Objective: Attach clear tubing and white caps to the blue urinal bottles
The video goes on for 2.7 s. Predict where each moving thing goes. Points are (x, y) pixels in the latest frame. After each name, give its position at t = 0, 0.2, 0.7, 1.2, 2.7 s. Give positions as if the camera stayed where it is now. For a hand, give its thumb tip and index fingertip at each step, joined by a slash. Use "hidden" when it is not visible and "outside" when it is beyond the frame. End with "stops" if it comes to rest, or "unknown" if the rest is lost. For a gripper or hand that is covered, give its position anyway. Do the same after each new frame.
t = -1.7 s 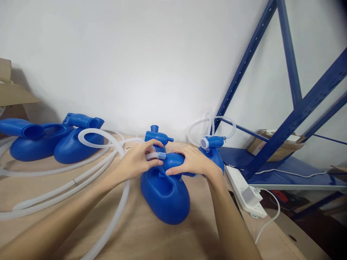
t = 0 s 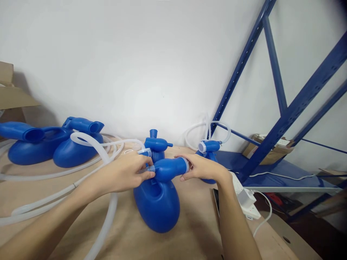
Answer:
blue urinal bottle with spout: (158, 198) (153, 202) (121, 207) (147, 177) (256, 133)
clear corrugated tubing: (104, 155) (101, 155) (83, 192) (73, 149) (218, 124)
left hand: (155, 171)/(151, 172) (152, 171)/(154, 163) (143, 145)/(141, 142) (150, 153)/(155, 143) (114, 119)/(112, 111)
right hand: (178, 181)/(171, 157) (177, 182)/(173, 164) (157, 182)/(163, 187) (141, 158)/(144, 144) (264, 137)/(266, 136)

